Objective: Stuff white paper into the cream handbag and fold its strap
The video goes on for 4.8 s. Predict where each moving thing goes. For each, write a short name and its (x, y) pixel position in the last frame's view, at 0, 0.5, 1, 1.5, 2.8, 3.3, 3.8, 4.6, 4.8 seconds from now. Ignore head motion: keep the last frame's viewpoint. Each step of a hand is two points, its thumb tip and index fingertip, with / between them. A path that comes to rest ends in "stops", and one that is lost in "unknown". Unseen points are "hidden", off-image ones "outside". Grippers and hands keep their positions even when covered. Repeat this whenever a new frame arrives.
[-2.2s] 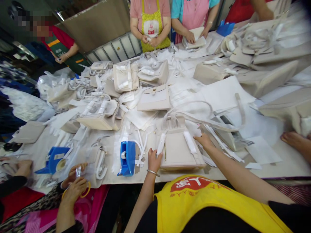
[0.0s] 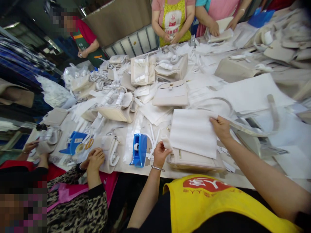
white paper sheet: (193, 132) (194, 137) (192, 134) (192, 133) (193, 144) stops
wrapped cream handbag strap: (214, 101) (214, 101) (214, 101) (214, 101) (214, 101) (194, 101) (190, 99) (180, 95) (180, 115)
left hand: (172, 150)/(167, 143) (174, 145)/(172, 141) (199, 157)/(198, 145) (198, 150)/(196, 151) (174, 147)/(175, 140) unknown
right hand: (211, 120)/(209, 119) (204, 128)/(206, 121) (211, 140)/(209, 134) (229, 154)/(224, 147) (210, 125)/(210, 124) (201, 84)/(203, 92) (195, 100)/(190, 96) (197, 98)/(203, 101) (191, 113)/(190, 116)

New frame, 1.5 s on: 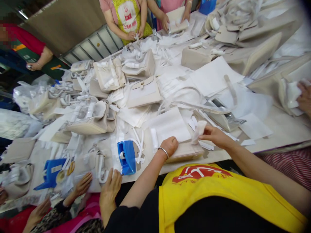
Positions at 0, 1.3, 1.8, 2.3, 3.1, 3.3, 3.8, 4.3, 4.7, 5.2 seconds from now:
white paper sheet: (169, 127) (169, 139) stops
wrapped cream handbag strap: (185, 91) (185, 91) (161, 97) (150, 99) (146, 95) (151, 115) (153, 175) (156, 179) (155, 187) (144, 164)
left hand: (177, 143)/(177, 143) (156, 145)/(157, 139) unknown
right hand: (200, 139)/(196, 133) (182, 116)/(182, 114) (163, 80)/(168, 87) (155, 98)/(151, 95) (158, 96)/(163, 98) (155, 112)/(154, 116) (174, 146)/(178, 150) (170, 126)/(168, 125) (161, 124)/(159, 124) (163, 137)/(160, 138)

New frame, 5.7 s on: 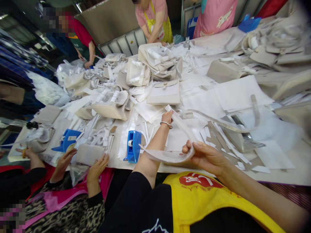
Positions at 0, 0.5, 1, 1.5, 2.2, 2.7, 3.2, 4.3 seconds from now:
wrapped cream handbag strap: (175, 155) (203, 138) (218, 134) (213, 138) (227, 120) (208, 124) (208, 126) (198, 128)
left hand: (173, 110)/(173, 113) (171, 113)/(170, 115) (162, 110)/(162, 111) (199, 124)/(208, 119) (215, 137)/(218, 136) (212, 132)/(210, 138) (210, 136)/(210, 139) (198, 132)/(200, 137)
right hand: (194, 145)/(190, 146) (224, 155)/(216, 157) (234, 138)/(224, 141) (225, 146)/(215, 149) (242, 125)/(235, 125) (215, 127)/(212, 118) unknown

